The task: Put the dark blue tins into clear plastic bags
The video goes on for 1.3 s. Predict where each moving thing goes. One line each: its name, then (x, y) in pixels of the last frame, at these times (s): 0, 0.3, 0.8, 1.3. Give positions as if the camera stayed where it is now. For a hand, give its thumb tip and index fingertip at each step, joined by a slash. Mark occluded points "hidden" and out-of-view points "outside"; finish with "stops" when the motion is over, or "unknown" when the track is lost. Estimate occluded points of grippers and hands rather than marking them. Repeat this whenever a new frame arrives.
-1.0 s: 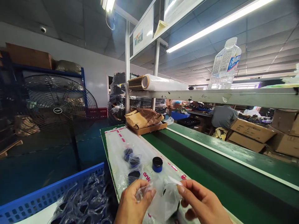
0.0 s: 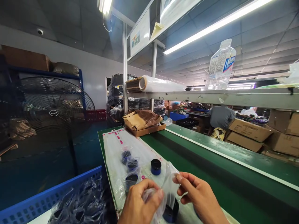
clear plastic bag: (164, 190) (163, 199) (165, 198) (165, 203)
left hand: (162, 188)/(161, 195) (166, 183)/(163, 188) (165, 191)/(158, 196) (169, 193)/(162, 180)
right hand: (175, 174)/(174, 180) (173, 180)/(169, 185) (171, 180)/(171, 194) (169, 184)/(172, 200)

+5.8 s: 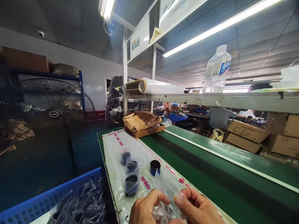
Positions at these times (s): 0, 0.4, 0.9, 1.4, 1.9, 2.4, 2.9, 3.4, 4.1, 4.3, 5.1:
clear plastic bag: hidden (169, 198) (164, 180) (167, 193) (167, 200) (167, 201) (168, 202) (168, 206) (167, 202) (167, 200) (161, 193)
dark blue tin: hidden (169, 209) (169, 209) (169, 209) (169, 209) (169, 209) (169, 209) (168, 208) (167, 203) (167, 202) (162, 194)

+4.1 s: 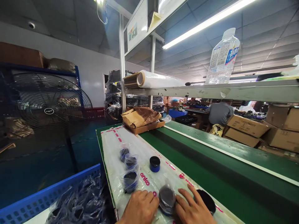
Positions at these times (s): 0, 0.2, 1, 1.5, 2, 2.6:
clear plastic bag: (167, 198) (166, 197) (161, 190) (145, 179) (144, 178) (147, 181)
dark blue tin: (167, 200) (166, 198) (161, 192) (144, 180) (144, 178) (147, 185)
left hand: (154, 202)/(156, 207) (151, 204)/(154, 210) (150, 178)/(151, 188) (138, 171)/(141, 179) (140, 188)/(144, 186) (140, 183)/(142, 183)
right hand: (180, 202)/(177, 209) (179, 201)/(177, 207) (176, 176)/(172, 181) (160, 175)/(152, 171) (156, 186)/(149, 184) (155, 166)/(154, 167)

